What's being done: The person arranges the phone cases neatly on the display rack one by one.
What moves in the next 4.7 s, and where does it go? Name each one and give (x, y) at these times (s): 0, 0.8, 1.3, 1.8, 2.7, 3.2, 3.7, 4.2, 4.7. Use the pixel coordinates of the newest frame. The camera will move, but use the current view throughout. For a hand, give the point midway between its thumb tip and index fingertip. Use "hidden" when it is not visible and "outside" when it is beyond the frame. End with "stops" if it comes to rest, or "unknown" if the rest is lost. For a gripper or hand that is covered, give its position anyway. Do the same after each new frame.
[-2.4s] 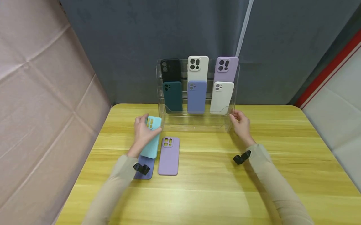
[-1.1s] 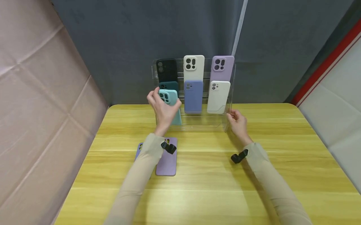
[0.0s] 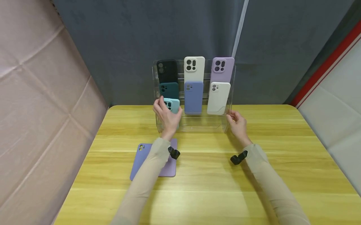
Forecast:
periwinkle blue phone case: (142, 162) (142, 162) (142, 162) (142, 162) (142, 162) (144, 162) (145, 162) (144, 160) (148, 151)
left hand: (170, 101) (170, 103) (168, 105) (157, 114) (147, 138) (145, 146) (146, 148) (145, 146) (149, 136)

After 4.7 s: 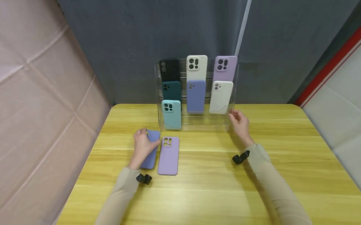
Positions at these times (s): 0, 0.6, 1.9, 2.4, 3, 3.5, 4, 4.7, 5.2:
periwinkle blue phone case: (150, 149) (166, 132) (196, 111) (199, 113) (198, 113) (197, 115) stops
left hand: (152, 135) (168, 117) (197, 99) (201, 101) (202, 101) (200, 104) (199, 104) (194, 111) (180, 120)

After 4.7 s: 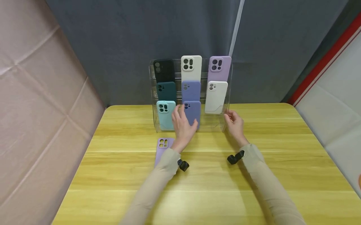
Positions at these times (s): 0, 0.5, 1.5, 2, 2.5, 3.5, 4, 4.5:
lilac phone case: (164, 157) (164, 157) (164, 157) (165, 157) (166, 158) (185, 145) (207, 124) (213, 113)
left hand: (189, 112) (176, 120) (167, 140) (170, 143) (171, 144) (190, 130) (210, 111) (214, 100)

